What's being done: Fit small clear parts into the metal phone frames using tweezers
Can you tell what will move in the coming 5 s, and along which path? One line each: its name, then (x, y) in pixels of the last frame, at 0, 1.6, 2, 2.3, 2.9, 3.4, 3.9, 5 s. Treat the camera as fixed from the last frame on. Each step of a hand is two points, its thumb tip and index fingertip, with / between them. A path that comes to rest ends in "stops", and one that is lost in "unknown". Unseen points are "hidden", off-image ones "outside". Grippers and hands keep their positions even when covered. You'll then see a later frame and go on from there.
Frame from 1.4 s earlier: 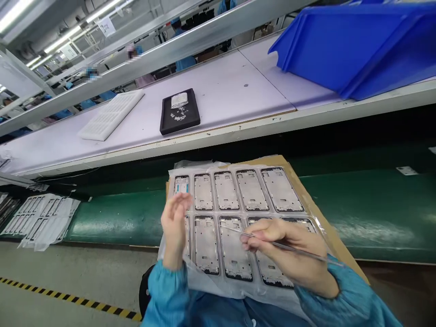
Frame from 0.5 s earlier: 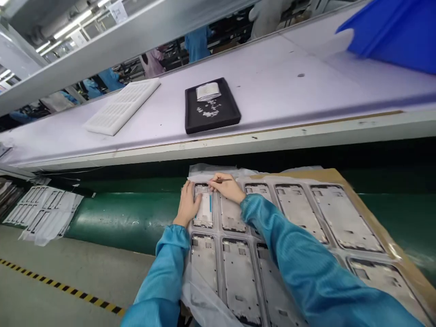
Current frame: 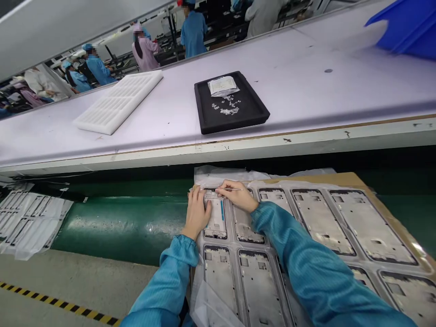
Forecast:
long metal tweezers: (228, 189) (287, 211) (316, 229) (327, 231) hidden hidden hidden hidden
left hand: (208, 201)/(207, 191) (217, 126)/(223, 122) (231, 102)/(228, 101) (248, 68)/(247, 76) unknown
right hand: (214, 190)/(220, 194) (269, 210)/(272, 211) (305, 227)/(294, 225) (317, 232)/(302, 228) unknown

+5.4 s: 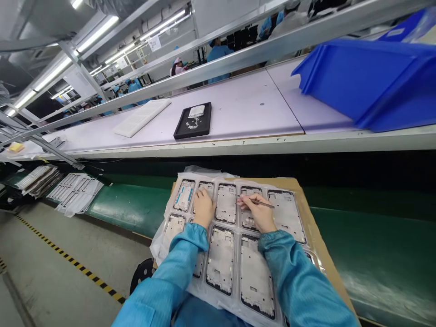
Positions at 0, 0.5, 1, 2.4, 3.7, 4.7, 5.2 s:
long metal tweezers: (256, 202) (253, 200) (250, 202) (242, 197) (217, 186) (222, 180) (220, 180)
left hand: (210, 203)/(204, 189) (206, 194)/(202, 182) (213, 201)/(205, 187) (205, 191)/(204, 184) (201, 195)/(205, 188) unknown
right hand: (240, 197)/(243, 202) (237, 197)/(240, 202) (236, 197)/(239, 204) (226, 192)/(232, 199) (204, 184)/(211, 189) (209, 179)/(218, 181) (211, 176)/(219, 180)

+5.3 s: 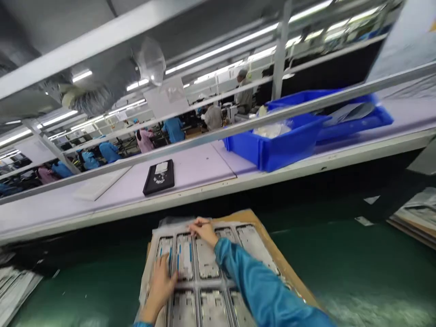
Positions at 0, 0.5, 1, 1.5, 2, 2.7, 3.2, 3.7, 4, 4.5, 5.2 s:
long metal tweezers: (199, 224) (218, 224) (215, 223) (216, 223) (213, 262) (212, 251) (210, 248) (232, 258) (240, 263) (240, 263) (248, 288)
metal phone frame: (207, 257) (206, 248) (194, 251) (207, 251) stops
small clear part: hidden hidden hidden hidden hidden hidden hidden (184, 258) (192, 259) (196, 260) (195, 270)
left hand: (175, 273)/(172, 256) (213, 261)/(204, 246) (197, 252)/(189, 234) (158, 207)/(161, 202) (159, 183)/(159, 186) (158, 182)/(153, 181) (153, 181)/(153, 179) (179, 248)/(172, 245) (185, 260)/(177, 250) (190, 262)/(183, 253) (186, 263)/(185, 265)
right hand: (188, 225)/(196, 228) (208, 220)/(213, 226) (210, 219)/(214, 225) (209, 218)/(213, 224) (215, 276)/(211, 272) (210, 259)/(210, 258) (206, 257)/(207, 254) (215, 262)/(218, 260) (221, 271)/(218, 266) (220, 273)/(219, 272) (229, 279)/(223, 280)

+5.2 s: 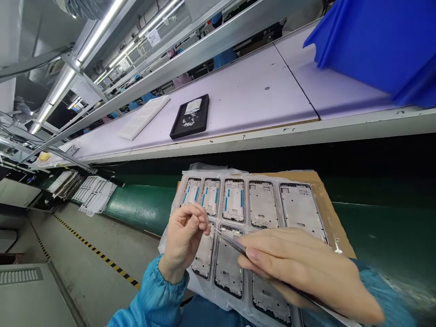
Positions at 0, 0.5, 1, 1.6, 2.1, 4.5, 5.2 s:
long metal tweezers: (283, 283) (268, 266) (271, 255) (276, 242) (273, 243) (323, 296) (314, 289)
small clear part: (210, 225) (199, 221) (203, 219) (207, 227) (212, 234) (236, 255) (225, 240)
left hand: (200, 216)/(199, 217) (203, 220)/(200, 221) (204, 217)/(203, 218) (200, 219)/(198, 222) (199, 235)/(199, 239) (232, 251)/(230, 255) (226, 234)/(224, 240)
right hand: (254, 255)/(243, 258) (232, 248)/(228, 255) (233, 243)/(232, 248) (243, 243)/(248, 243) (251, 249)/(250, 242) (300, 324)/(311, 289) (254, 277)/(277, 288)

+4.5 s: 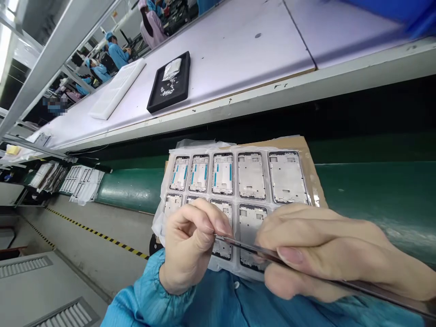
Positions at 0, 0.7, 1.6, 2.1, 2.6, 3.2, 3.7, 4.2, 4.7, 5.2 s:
long metal tweezers: (313, 272) (301, 259) (239, 146) (236, 149) (238, 149) (250, 142) (266, 169) (269, 163) (242, 174) (247, 185)
metal phone frame: (251, 175) (251, 175) (251, 175) (251, 175) (251, 175) (251, 175) (247, 173) (237, 173) (247, 173) (257, 173)
small clear part: (216, 235) (205, 218) hidden hidden hidden hidden hidden hidden hidden hidden
left hand: (211, 231)/(209, 235) (206, 212)/(205, 218) (221, 161)/(217, 154) (219, 163)/(219, 155) (219, 163)/(219, 154) (220, 163)/(220, 155) (221, 164)/(221, 156) (218, 165)/(221, 157) (156, 93)/(161, 93) (167, 97)/(163, 93)
right hand: (284, 299)/(302, 270) (237, 251)/(261, 265) (222, 150)/(232, 153) (221, 151)/(232, 155) (221, 151)/(232, 156) (230, 141)/(240, 145) (263, 175)/(262, 176) (250, 160)/(259, 170) (237, 178)/(241, 178) (243, 189)/(247, 188)

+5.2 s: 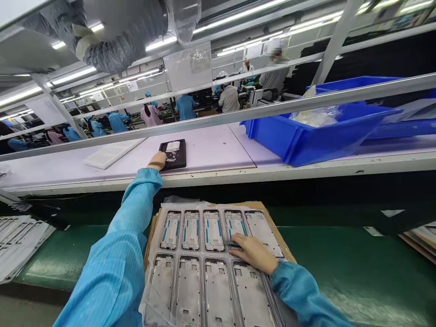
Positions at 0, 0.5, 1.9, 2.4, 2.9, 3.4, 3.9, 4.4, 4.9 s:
long metal tweezers: (233, 244) (234, 244) outside outside (358, 320) (315, 247) (252, 209) stops
small clear part: hidden hidden (275, 277) (272, 277) (270, 265) hidden hidden hidden hidden
right hand: (230, 249)/(233, 247) (235, 246)/(234, 247) (335, 315)/(342, 306) (318, 322)/(317, 318) (312, 307)/(326, 299) (277, 236)/(283, 238) (243, 211)/(246, 215) stops

